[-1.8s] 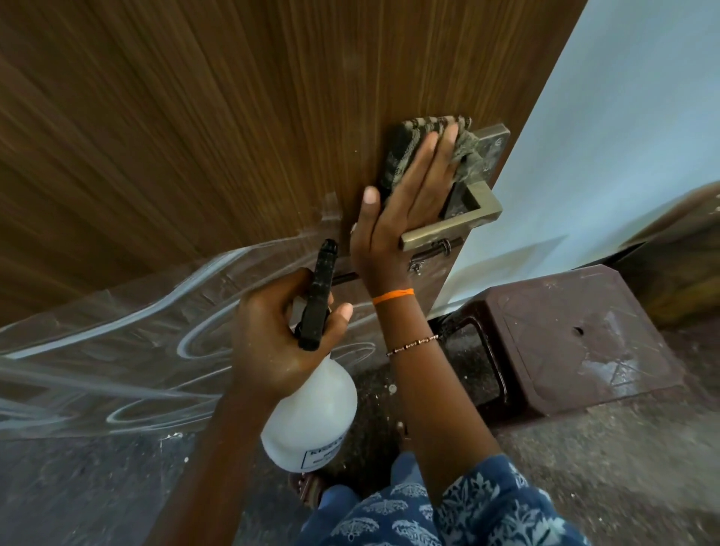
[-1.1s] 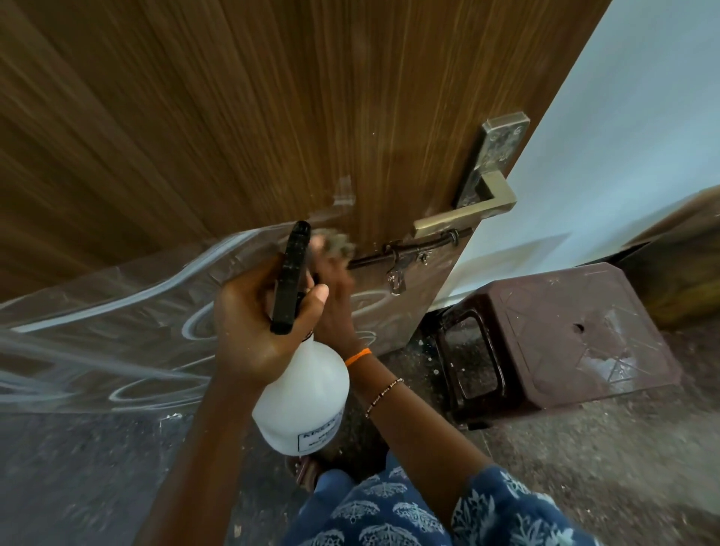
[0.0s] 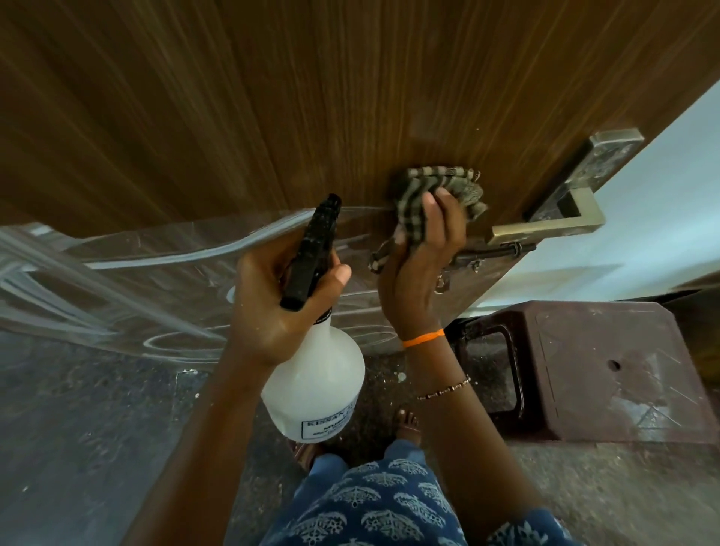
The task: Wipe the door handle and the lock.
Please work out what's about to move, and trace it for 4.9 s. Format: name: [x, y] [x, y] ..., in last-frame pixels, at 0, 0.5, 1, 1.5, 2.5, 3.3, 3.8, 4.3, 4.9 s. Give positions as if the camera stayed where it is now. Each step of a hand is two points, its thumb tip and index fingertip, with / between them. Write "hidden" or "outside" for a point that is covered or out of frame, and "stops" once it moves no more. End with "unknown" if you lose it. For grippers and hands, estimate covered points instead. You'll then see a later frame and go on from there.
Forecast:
white spray bottle with black nozzle: [314, 358] [306, 378] [290, 389] [301, 395] [234, 395] [168, 409] [114, 431] [114, 434] [78, 417]
striped cleaning cloth: [434, 200] [444, 198] [326, 237] [321, 195] [265, 241] [245, 268] [118, 189] [218, 274] [67, 246]
left hand: [345, 262]/[339, 270] [372, 287]/[343, 299] [319, 293]/[307, 304] [316, 289]/[307, 302] [237, 306]/[237, 315] [168, 322]/[181, 323] [122, 331]/[127, 347] [105, 337]/[119, 344] [45, 328]/[72, 333]
right hand: [416, 220]/[441, 188] [401, 221]/[445, 183] [343, 265]/[304, 250] [335, 230]/[288, 210] [293, 263]/[232, 258] [235, 301]/[202, 282] [167, 194]/[61, 175] [228, 293]/[181, 290] [99, 271]/[28, 262]

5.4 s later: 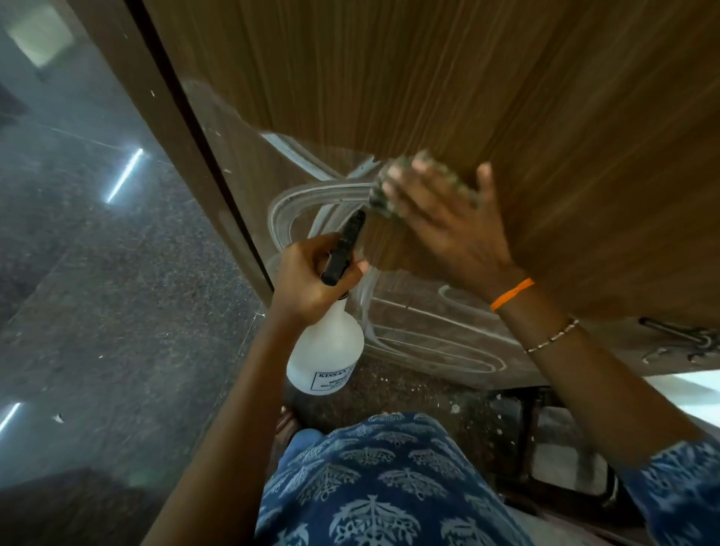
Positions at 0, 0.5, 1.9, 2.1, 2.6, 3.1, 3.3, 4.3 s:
white spray bottle with black nozzle: [328, 331] [307, 314] [254, 301] [242, 292] [232, 306] [214, 298] [210, 297] [211, 308]
striped cleaning cloth: [416, 187] [364, 182] [317, 131] [291, 131] [300, 203] [258, 182] [273, 186] [270, 164]
left hand: [362, 257]/[350, 264] [337, 240]/[325, 252] [273, 219]/[270, 237] [268, 215]/[253, 235] [256, 235]/[252, 245] [227, 224]/[223, 241] [226, 226]/[222, 242] [230, 244]/[226, 257]
right hand: [432, 200]/[392, 178] [380, 200]/[349, 174] [325, 147]/[289, 109] [296, 154]/[261, 121] [301, 228]/[263, 208] [268, 207]/[231, 184] [279, 206]/[238, 183] [282, 179]/[241, 158]

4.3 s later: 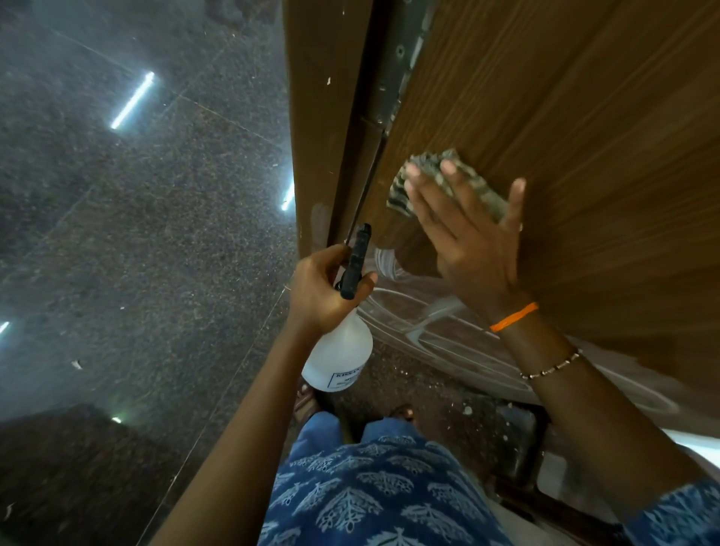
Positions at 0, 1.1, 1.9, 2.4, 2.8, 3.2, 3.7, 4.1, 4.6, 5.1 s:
white spray bottle with black nozzle: [341, 334] [350, 363] [414, 415] [393, 375] [384, 361] [355, 354] [336, 346] [331, 350] [372, 355] [417, 366]
striped cleaning cloth: [443, 189] [406, 251] [488, 285] [503, 287] [491, 304] [415, 269] [432, 268] [365, 256] [484, 314] [482, 318]
left hand: [372, 268]/[356, 276] [381, 308]/[365, 311] [445, 358]/[426, 355] [423, 332]/[407, 326] [415, 337]/[406, 316] [379, 333]/[376, 309] [358, 327]/[355, 304] [349, 327]/[346, 311] [400, 344]/[392, 321] [453, 361]/[444, 343]
right hand: [448, 206]/[413, 177] [399, 273]/[381, 246] [493, 297]/[464, 280] [504, 296]/[495, 278] [499, 314]/[495, 301] [400, 275]/[396, 263] [424, 270]/[417, 260] [363, 275]/[344, 254] [476, 318]/[477, 312] [461, 317]/[469, 315]

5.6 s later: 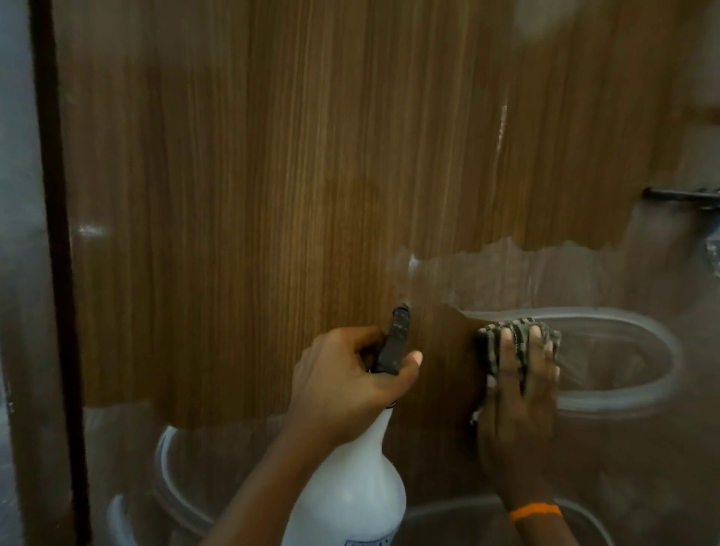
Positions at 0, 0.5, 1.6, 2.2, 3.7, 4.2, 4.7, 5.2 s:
white spray bottle with black nozzle: [353, 467] [326, 457] [433, 485] [515, 443] [592, 398] [575, 403] [583, 411] [595, 409]
striped cleaning cloth: [519, 349] [386, 283] [536, 359] [635, 266] [646, 297] [679, 306] [711, 314] [715, 294]
left hand: [419, 354]/[388, 381] [366, 351]/[350, 367] [495, 364]/[462, 379] [583, 351]/[533, 369] [675, 292]/[629, 324] [635, 292]/[605, 319] [634, 286]/[611, 317] [638, 280]/[619, 307]
right hand: [496, 371]/[510, 327] [380, 315]/[360, 277] [529, 391]/[526, 340] [608, 284]/[635, 241] [607, 320]/[636, 282] unknown

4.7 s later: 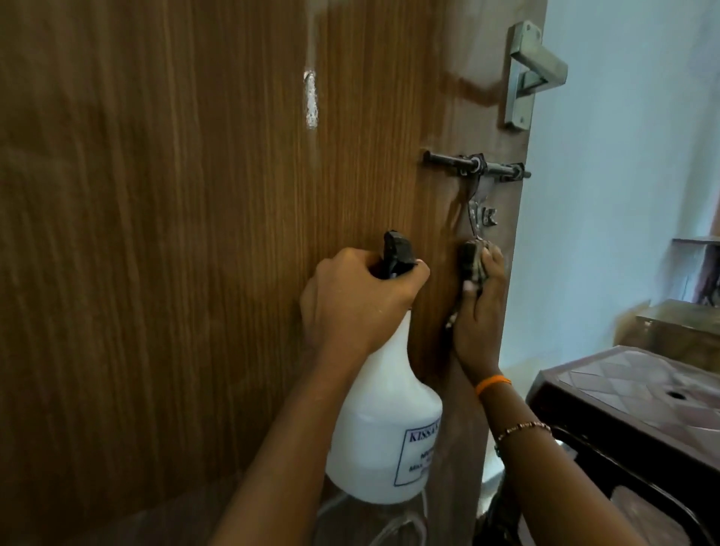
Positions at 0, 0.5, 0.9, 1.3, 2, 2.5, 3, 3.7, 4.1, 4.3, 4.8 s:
white spray bottle with black nozzle: [385, 403] [396, 396] [478, 363] [471, 351] [478, 352] [490, 331] [489, 330] [486, 330] [474, 334] stops
striped cleaning cloth: [472, 270] [474, 252] [478, 261] [493, 204] [492, 212] [515, 218] [504, 254] [524, 225] [523, 151] [500, 156] [517, 184]
left hand: [418, 256]/[402, 292] [421, 248]/[408, 279] [517, 232]/[458, 266] [502, 233]/[459, 259] [508, 233]/[462, 260] [530, 217]/[496, 245] [532, 212]/[479, 243] [528, 213]/[482, 247] [502, 213]/[477, 245] stops
right hand: [470, 280]/[482, 250] [469, 262]/[475, 236] [465, 256]/[469, 236] [482, 215]/[497, 188] [493, 204]/[492, 190] [514, 213]/[516, 193] [504, 250]/[499, 231] [535, 208]/[532, 186] [517, 162]/[513, 151] [500, 167]/[494, 159] [536, 148]/[517, 137]

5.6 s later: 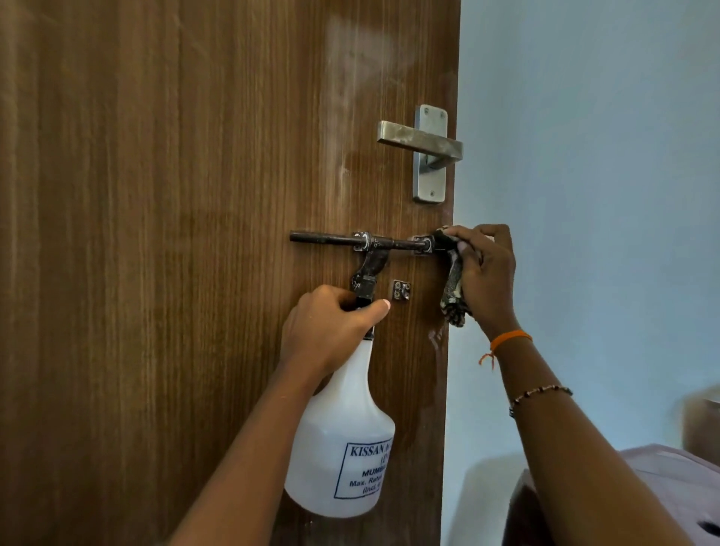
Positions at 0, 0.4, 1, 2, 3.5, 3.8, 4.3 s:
white spray bottle with black nozzle: [342, 429] [343, 429] [350, 431] [349, 430] [322, 497] [307, 508] outside
striped cleaning cloth: [453, 276] [455, 275] [424, 296] [454, 249] [432, 361] [419, 424] [430, 400]
left hand: [385, 297]/[375, 324] [385, 297]/[374, 325] [387, 295]/[374, 327] [384, 294]/[373, 324] [374, 357]/[352, 377] [365, 358]/[347, 380] [390, 412]/[362, 430]
right hand: [465, 246]/[446, 228] [460, 248]/[451, 229] [443, 271]/[439, 255] [467, 223]/[454, 209] [420, 379]/[440, 336] [403, 435]/[420, 392] [416, 414]/[433, 374]

